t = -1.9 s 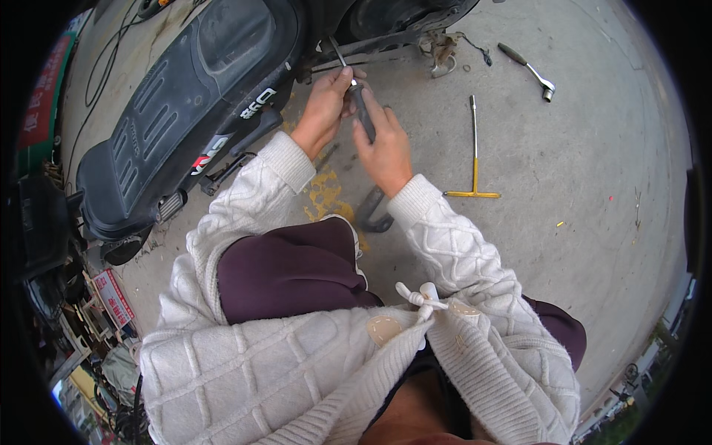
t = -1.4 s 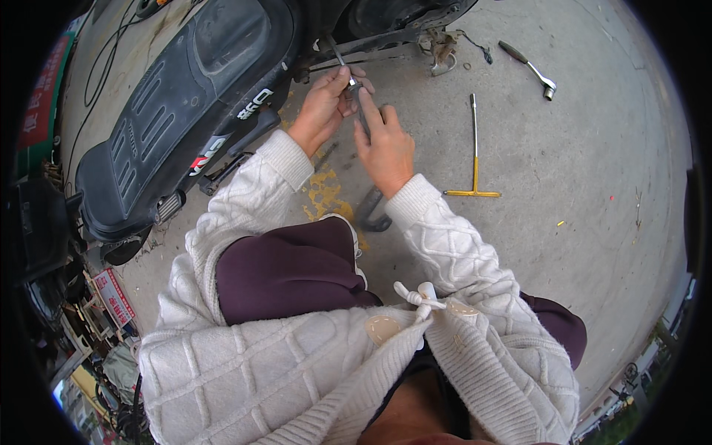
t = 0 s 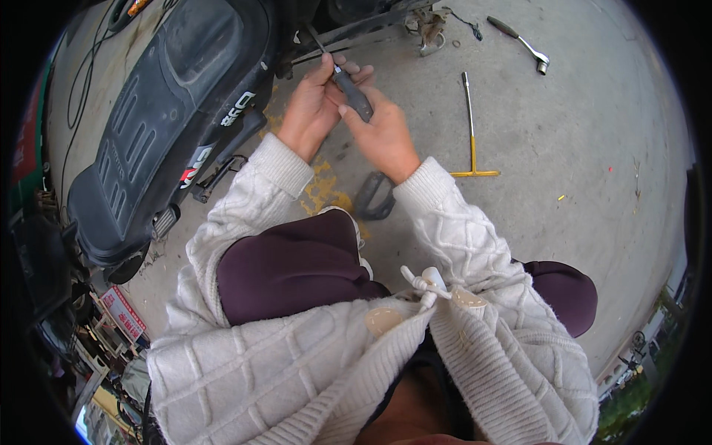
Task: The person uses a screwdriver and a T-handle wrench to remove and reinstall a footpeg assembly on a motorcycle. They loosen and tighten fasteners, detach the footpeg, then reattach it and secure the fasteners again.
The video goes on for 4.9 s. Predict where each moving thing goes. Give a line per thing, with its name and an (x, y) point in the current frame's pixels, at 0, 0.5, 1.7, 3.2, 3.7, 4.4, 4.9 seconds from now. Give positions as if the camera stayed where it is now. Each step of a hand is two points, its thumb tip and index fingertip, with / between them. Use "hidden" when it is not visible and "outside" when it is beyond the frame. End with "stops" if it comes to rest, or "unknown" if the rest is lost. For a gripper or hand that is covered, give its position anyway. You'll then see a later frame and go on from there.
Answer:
black-handled screwdriver: (345, 82) (347, 90) (355, 95) (353, 89) (351, 95) (349, 86) (343, 81)
left hand: (319, 54)/(339, 65) (343, 43)/(353, 60) (339, 37)/(359, 51) (350, 58)/(364, 55) (352, 66)/(352, 72) (330, 63)/(347, 67) (319, 65)/(342, 61)
right hand: (343, 108)/(357, 101) (342, 109)/(352, 95) (354, 111)/(362, 121) (382, 103)/(364, 113) (359, 120)/(365, 109) (374, 101)/(352, 124) (346, 111)/(363, 111)

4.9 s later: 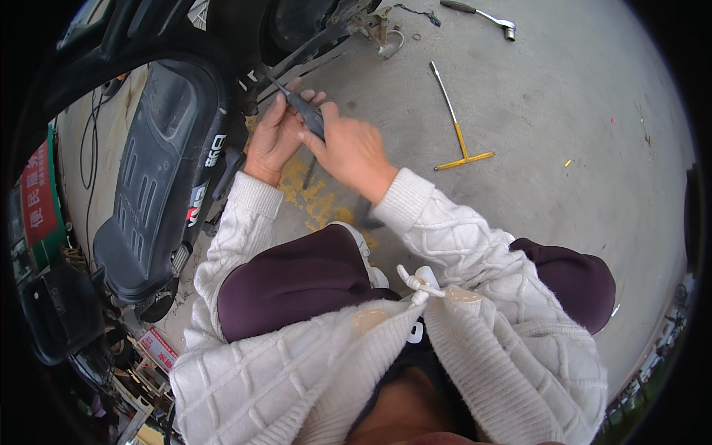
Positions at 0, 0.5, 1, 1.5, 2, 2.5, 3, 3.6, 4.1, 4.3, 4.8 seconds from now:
black-handled screwdriver: (298, 105) (297, 108) (300, 108) (390, 115) (419, 100) stops
thin metal brake rod: (317, 62) (317, 62) (317, 62) (317, 62) (317, 62) (297, 81) (319, 111) (309, 93) (305, 96) (303, 90) (306, 69)
small metal adjuster nut: hidden hidden hidden hidden hidden hidden (333, 102) (312, 77) (306, 82) (307, 75) (347, 73)
left hand: (278, 96)/(299, 86) (285, 98)/(296, 99) (283, 98)/(288, 103) (326, 114)/(327, 120) (340, 97)/(336, 88) (334, 89)/(324, 71) (311, 128)/(304, 130) (307, 113)/(301, 120) (303, 114)/(296, 119) (302, 102)/(296, 110) (318, 74)/(309, 75)
right hand: (308, 130)/(326, 126) (304, 121)/(306, 138) (308, 119)/(303, 141) (392, 136)/(402, 137) (421, 107)/(428, 104) (359, 78)/(356, 81) (323, 82)/(320, 93) (311, 65)/(304, 77) (310, 66)/(303, 75) (317, 60)/(307, 64) (354, 65)/(344, 70)

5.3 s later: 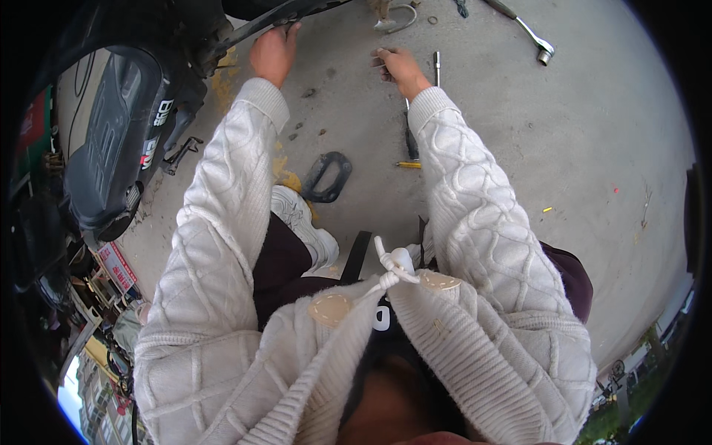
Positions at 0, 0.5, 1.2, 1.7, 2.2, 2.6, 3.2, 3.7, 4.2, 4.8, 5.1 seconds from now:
yellow T-handle wrench: (437, 78) (437, 78) (437, 78) (437, 78) (437, 78) (417, 33) outside stops
long coil spring: (272, 128) (272, 128) (271, 117) (283, 95) (446, 60) (470, 43) hidden hidden hidden hidden hidden
small metal adjuster nut: (377, 56) (301, 124) hidden hidden hidden hidden hidden (455, 49) stops
left hand: (299, 30)/(290, 32) (250, 146)/(248, 140) (274, 129)/(268, 129) (294, 103)/(294, 106) (427, 79)/(426, 83) (343, 46)/(350, 51) (381, 66)/(378, 68) (315, 30)/(315, 23) (321, 37)/(320, 33) (327, 22)/(318, 16) (322, 25)/(314, 20)
right hand: (376, 51)/(369, 55) (308, 122)/(308, 121) (297, 123)/(294, 118) (311, 86)/(311, 84) (430, 54)/(445, 56) (454, 27)/(463, 34) (433, 48)/(431, 41) (457, 28)/(449, 32) (434, 2)/(425, 5) outside outside

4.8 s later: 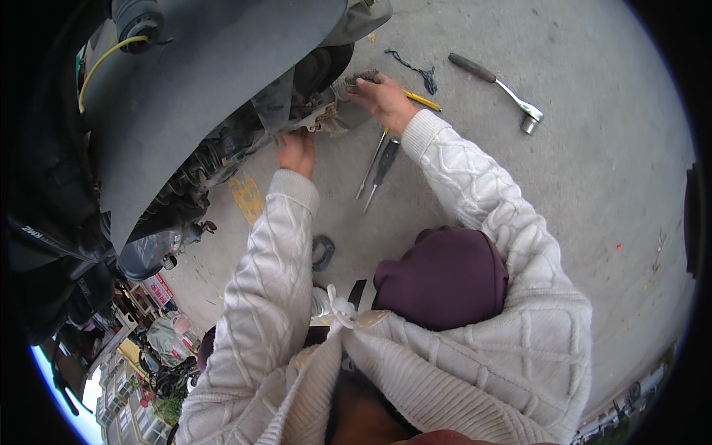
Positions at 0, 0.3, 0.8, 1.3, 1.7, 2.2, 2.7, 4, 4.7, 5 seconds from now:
left hand: (294, 121)/(287, 111) (291, 123)/(285, 115) (290, 124)/(286, 118) (302, 123)/(297, 114) (296, 125)/(293, 117) (306, 117)/(309, 108) (322, 121)/(315, 118) (321, 121)/(317, 118) stops
right hand: (358, 79)/(356, 77) (352, 84)/(349, 80) (347, 88)/(343, 83) (328, 103)/(322, 98) (333, 106)/(326, 98) (410, 71)/(409, 65) (408, 126)/(406, 116) (319, 91)/(313, 82) (310, 85)/(309, 83) (311, 86)/(308, 87)

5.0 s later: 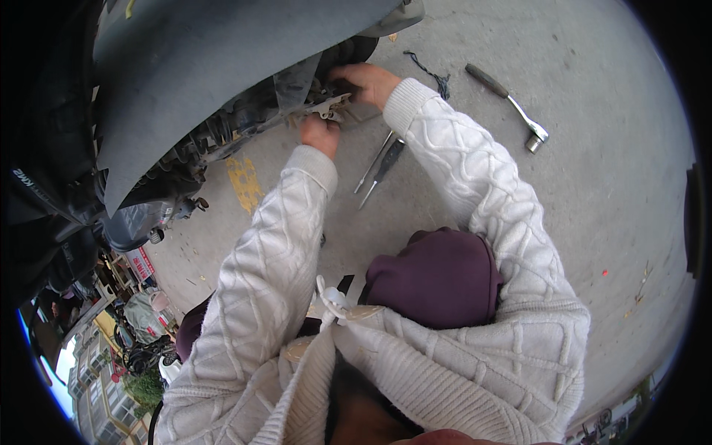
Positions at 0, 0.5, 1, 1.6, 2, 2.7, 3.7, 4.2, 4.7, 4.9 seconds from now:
left hand: (331, 117)/(326, 109) (330, 120)/(326, 116) (321, 112)/(323, 105) (312, 107)/(316, 99) (319, 112)/(323, 101) (312, 104)/(318, 95) stops
right hand: (326, 75)/(323, 75) (328, 85)/(323, 80) (327, 78)/(328, 75) (330, 80)/(328, 77) (340, 87)/(331, 77) (339, 94)/(329, 78) (353, 94)/(338, 85) (348, 92)/(338, 85) stops

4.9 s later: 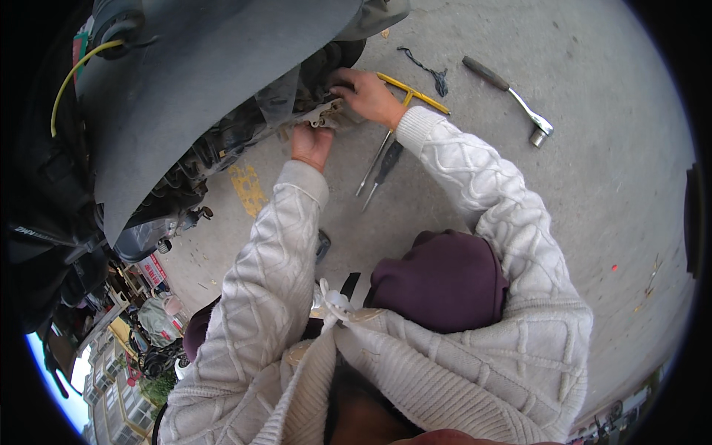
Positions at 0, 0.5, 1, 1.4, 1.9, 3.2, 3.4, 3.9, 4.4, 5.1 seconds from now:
left hand: (305, 106)/(311, 93) (298, 103)/(309, 91) (297, 102)/(308, 89) (299, 101)/(307, 90) (301, 107)/(308, 93) (287, 102)/(301, 91) (287, 102)/(301, 91) (296, 104)/(306, 90) (310, 97)/(323, 86) (306, 91)/(325, 81)

